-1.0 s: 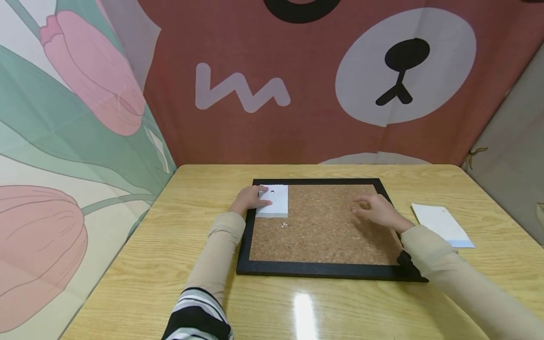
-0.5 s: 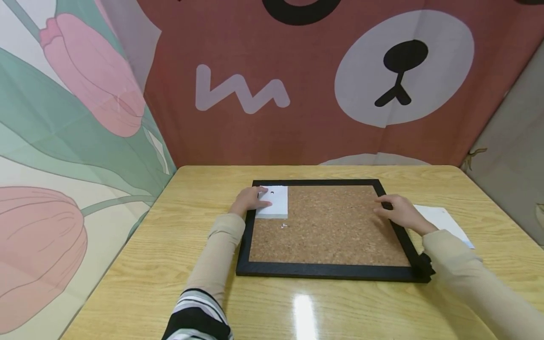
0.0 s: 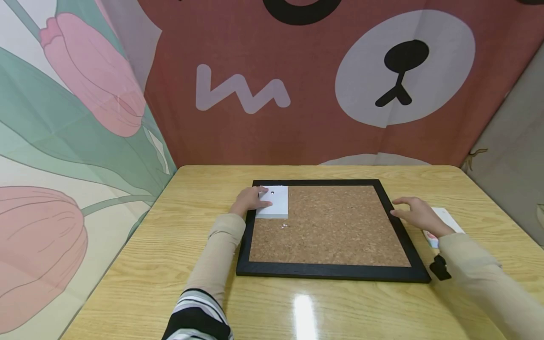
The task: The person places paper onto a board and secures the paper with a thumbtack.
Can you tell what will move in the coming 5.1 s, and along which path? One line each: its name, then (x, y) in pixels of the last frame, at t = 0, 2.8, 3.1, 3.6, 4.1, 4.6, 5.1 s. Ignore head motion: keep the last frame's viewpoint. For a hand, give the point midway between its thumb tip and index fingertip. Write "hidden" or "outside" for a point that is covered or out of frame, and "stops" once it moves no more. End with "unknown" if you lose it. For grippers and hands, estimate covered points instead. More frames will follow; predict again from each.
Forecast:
white note sheet with blue edge and pink picture: (445, 222) hidden hidden (431, 216) (415, 213) (397, 209) (377, 206)

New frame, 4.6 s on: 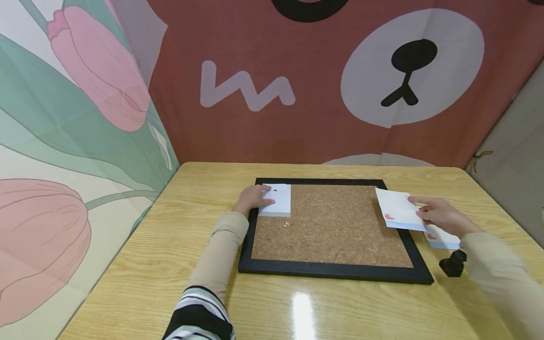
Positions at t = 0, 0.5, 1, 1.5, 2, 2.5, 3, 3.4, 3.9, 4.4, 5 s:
white note sheet with blue edge and pink picture: (400, 210) (380, 207) (368, 204) (354, 202) (339, 201) (328, 201) (319, 200) (313, 200) (307, 200) stops
right hand: (415, 207) (395, 203) (382, 200) (368, 198) (354, 197) (344, 196) (334, 195) (328, 196) (322, 196) (322, 195) (320, 201)

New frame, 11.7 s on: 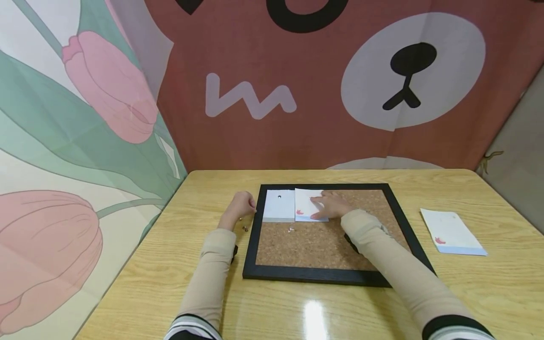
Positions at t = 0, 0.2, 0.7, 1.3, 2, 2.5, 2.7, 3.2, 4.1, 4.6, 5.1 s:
left hand: (256, 211) (258, 210) (258, 211) (262, 207) (270, 201) (281, 198) (285, 197) (292, 193) (304, 193) (309, 193) (310, 197)

